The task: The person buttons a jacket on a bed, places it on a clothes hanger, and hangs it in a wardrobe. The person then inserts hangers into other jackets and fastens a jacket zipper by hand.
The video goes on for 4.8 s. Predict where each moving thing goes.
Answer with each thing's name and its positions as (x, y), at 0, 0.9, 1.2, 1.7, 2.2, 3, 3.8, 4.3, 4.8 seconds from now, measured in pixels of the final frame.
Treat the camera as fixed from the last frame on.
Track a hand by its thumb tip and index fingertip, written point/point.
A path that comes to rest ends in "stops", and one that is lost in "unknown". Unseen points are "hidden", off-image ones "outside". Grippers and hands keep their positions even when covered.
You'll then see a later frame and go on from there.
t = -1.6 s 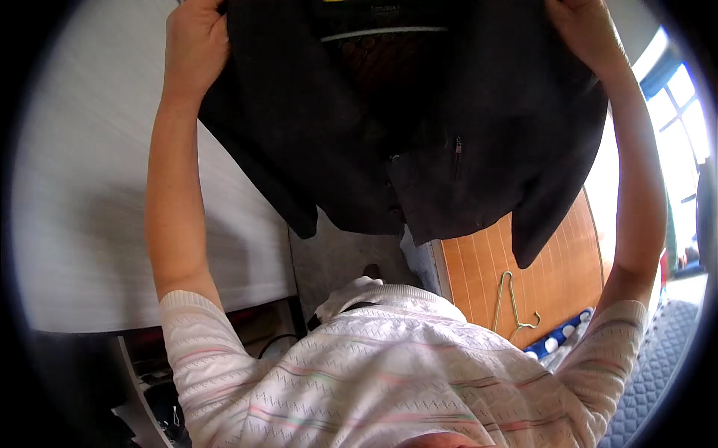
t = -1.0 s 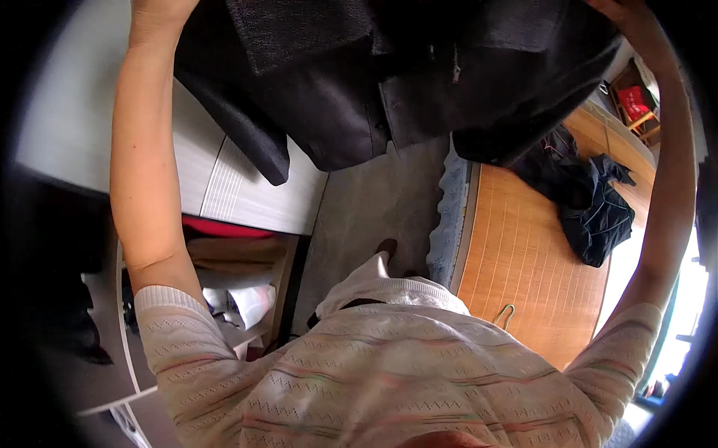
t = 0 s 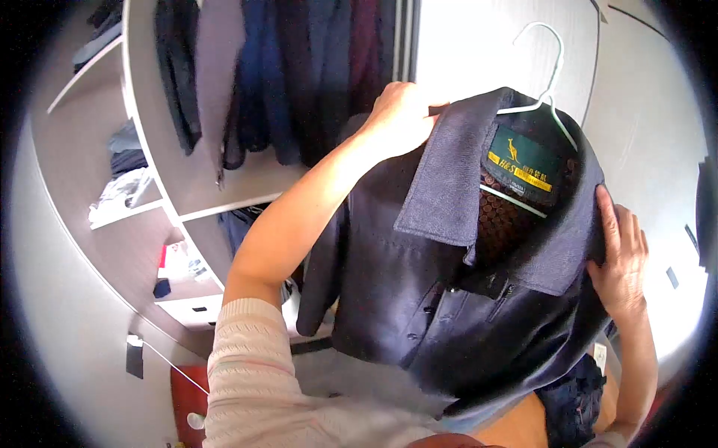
dark buttoned collared jacket: (460, 269) (440, 305) (426, 263) (334, 114) (308, 57) (306, 53) (306, 33) (315, 59) (312, 57)
pale green clothes hanger: (533, 140) (580, 88) outside hidden outside outside outside hidden hidden
left hand: (449, 116)/(446, 107) (419, 36)/(408, 31) outside (248, 46)/(229, 22) (282, 3)/outside (270, 41)/(263, 31) (274, 84)/(278, 72) (281, 106)/(287, 90) (255, 35)/(255, 27)
right hand: (600, 262)/(605, 187) (638, 261)/(665, 201) unknown

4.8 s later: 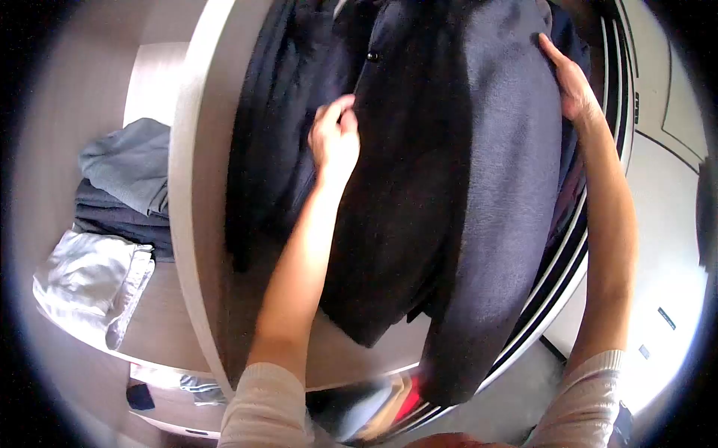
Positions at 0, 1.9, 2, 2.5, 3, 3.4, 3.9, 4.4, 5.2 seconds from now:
dark buttoned collared jacket: (443, 179) (419, 150) (409, 185) (418, 159) (391, 190) (399, 241) (417, 178) (410, 186) (426, 207)
left hand: (349, 112)/(349, 99) (547, 36)/(555, 18) (535, 79)/(545, 41) (474, 258)/(475, 229) (328, 195)/(345, 184) (338, 254)/(344, 247) (358, 224)/(364, 218) (322, 124)/(301, 117) (336, 186)/(332, 188)
right hand: (536, 37)/(521, 49) (499, 65)/(470, 61) (499, 76)/(474, 69) (523, 53)/(492, 51) (520, 51)/(491, 56) (489, 77)/(483, 77) (368, 243)/(369, 214) (352, 296)/(347, 264) (367, 303)/(369, 293)

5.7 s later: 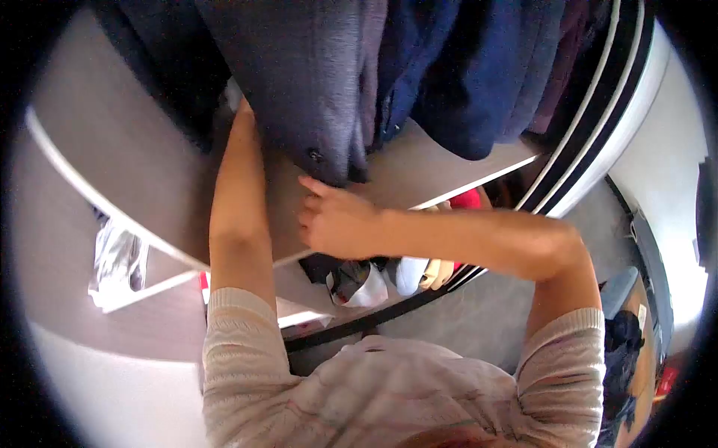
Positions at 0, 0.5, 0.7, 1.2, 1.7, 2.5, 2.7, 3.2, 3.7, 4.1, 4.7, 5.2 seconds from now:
dark buttoned collared jacket: (303, 78) (201, 94) hidden hidden hidden hidden hidden hidden hidden hidden hidden hidden
navy zip jacket: hidden (578, 428) (578, 428) (578, 428) (578, 428) (578, 428) (578, 428) (575, 420) (576, 404) (584, 395) (576, 403) (588, 407)
blue wire hanger: hidden hidden (579, 436) (579, 436) (579, 436) (579, 436) (579, 436) (579, 436) (579, 436) (556, 414) (544, 431) outside
left hand: (253, 62)/(262, 64) (170, 200)/(182, 185) (315, 256)/(334, 252) (472, 290)/(470, 294) (534, 329)/(529, 331) (574, 395)/(570, 397) (571, 416)/(572, 415) (571, 408)/(568, 408) (582, 366)/(580, 366) (591, 352)/(589, 349) (585, 364)/(586, 360) (605, 369)/(607, 364)
right hand: (329, 241)/(324, 235) (482, 394)/(479, 390) (460, 411)/(458, 411) (462, 409)/(460, 411) (481, 418)/(476, 418) (513, 418)/(508, 417) (522, 411)/(517, 409) (500, 440)/(497, 440) (576, 428)/(577, 428) (581, 408)/(576, 412) (567, 433)/(560, 436) outside

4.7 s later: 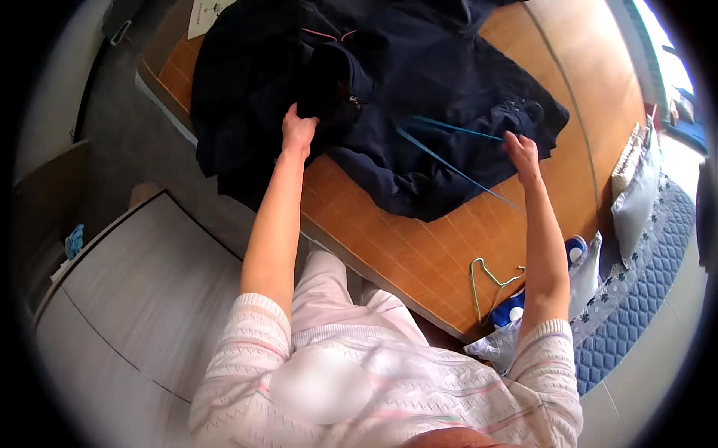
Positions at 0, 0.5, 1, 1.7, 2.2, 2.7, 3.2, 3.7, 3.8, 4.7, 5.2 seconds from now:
navy zip jacket: (426, 118) (455, 127) (440, 114) (427, 100) (428, 96) (427, 95) (416, 100) (449, 128) (515, 173) (620, 267) (664, 337)
blue wire hanger: (477, 155) (550, 175) (372, 174) (342, 145) (341, 149) (348, 144) (425, 151) (547, 104) (606, 125) hidden hidden
left hand: (316, 118)/(307, 101) (323, 113)/(309, 86) (348, 94)/(350, 85) (353, 108)/(354, 98) (356, 110)/(356, 103) (347, 99)/(353, 93) (284, 107)/(281, 129) (341, 128)/(349, 96) (440, 143)/(480, 103) unknown
right hand: (507, 132)/(506, 146) (602, 206)/(592, 216) (392, 121)/(387, 123) (364, 92)/(370, 104) (364, 97)/(368, 109) (379, 95)/(383, 103) (451, 116)/(450, 131) (603, 160)/(592, 184) (658, 195)/(642, 217) unknown

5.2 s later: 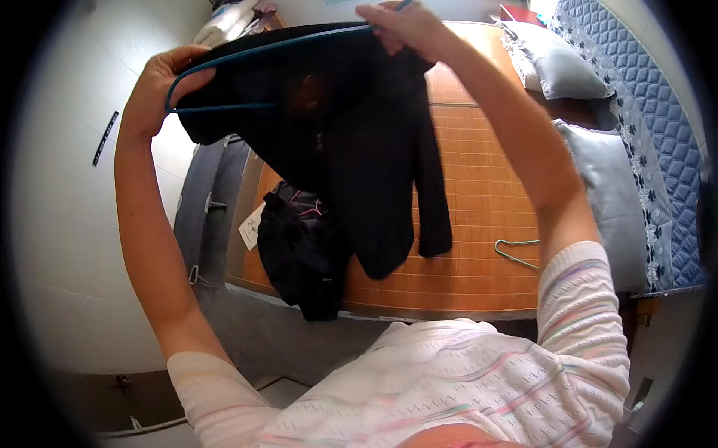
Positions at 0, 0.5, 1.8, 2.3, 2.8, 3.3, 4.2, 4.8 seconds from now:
navy zip jacket: (348, 129) (357, 100) (418, 138) (404, 119) (425, 141) (467, 165) (472, 204) (472, 204)
blue wire hanger: (292, 67) (356, 28) (386, 105) (377, 65) (397, 101) (487, 132) (569, 175) (569, 175)
black jacket with grey lining: (301, 252) (301, 252) (301, 252) (301, 252) (301, 252) (301, 252) (319, 229) (315, 239)
left hand: (215, 74)/(213, 56) (230, 100)/(230, 85) (275, 52)/(268, 42) (264, 78)/(259, 72) (261, 55)/(253, 45) (354, 110)/(343, 94) (325, 230)/(322, 225) (334, 254)/(330, 244)
right hand: (360, 16)/(375, 34) outside (527, 61)/(519, 60) (553, 97)/(544, 83) (494, 59)/(493, 43) (578, 79)/(574, 69) (456, 204)/(456, 204) (319, 207)/(314, 207)

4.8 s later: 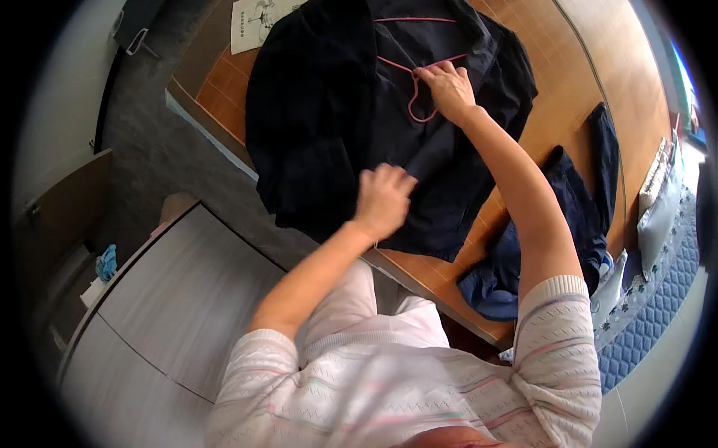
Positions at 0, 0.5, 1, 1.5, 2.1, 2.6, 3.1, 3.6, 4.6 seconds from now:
black jacket with grey lining: (381, 129) (374, 115) (388, 111) (407, 149) (459, 298) (454, 444) (478, 362) (459, 332) outside
pink wire hanger: (417, 50) (416, 10) (452, 17) (543, 154) (612, 226) (549, 248) (605, 336) (572, 359) hidden
left hand: (407, 202)/(413, 179) (298, 185)/(294, 178) (381, 18)/outside (314, 12)/(318, 10) (445, 8)/outside (492, 348)/(505, 308) (415, 388)/(407, 382) outside/(246, 437) unknown
right hand: (430, 82)/(418, 72) (419, 1)/(430, 4) outside (581, 94)/(571, 101) (652, 219)/(637, 220) (566, 180)/(534, 184) (621, 163)/(615, 131) (534, 117)/(528, 111) unknown

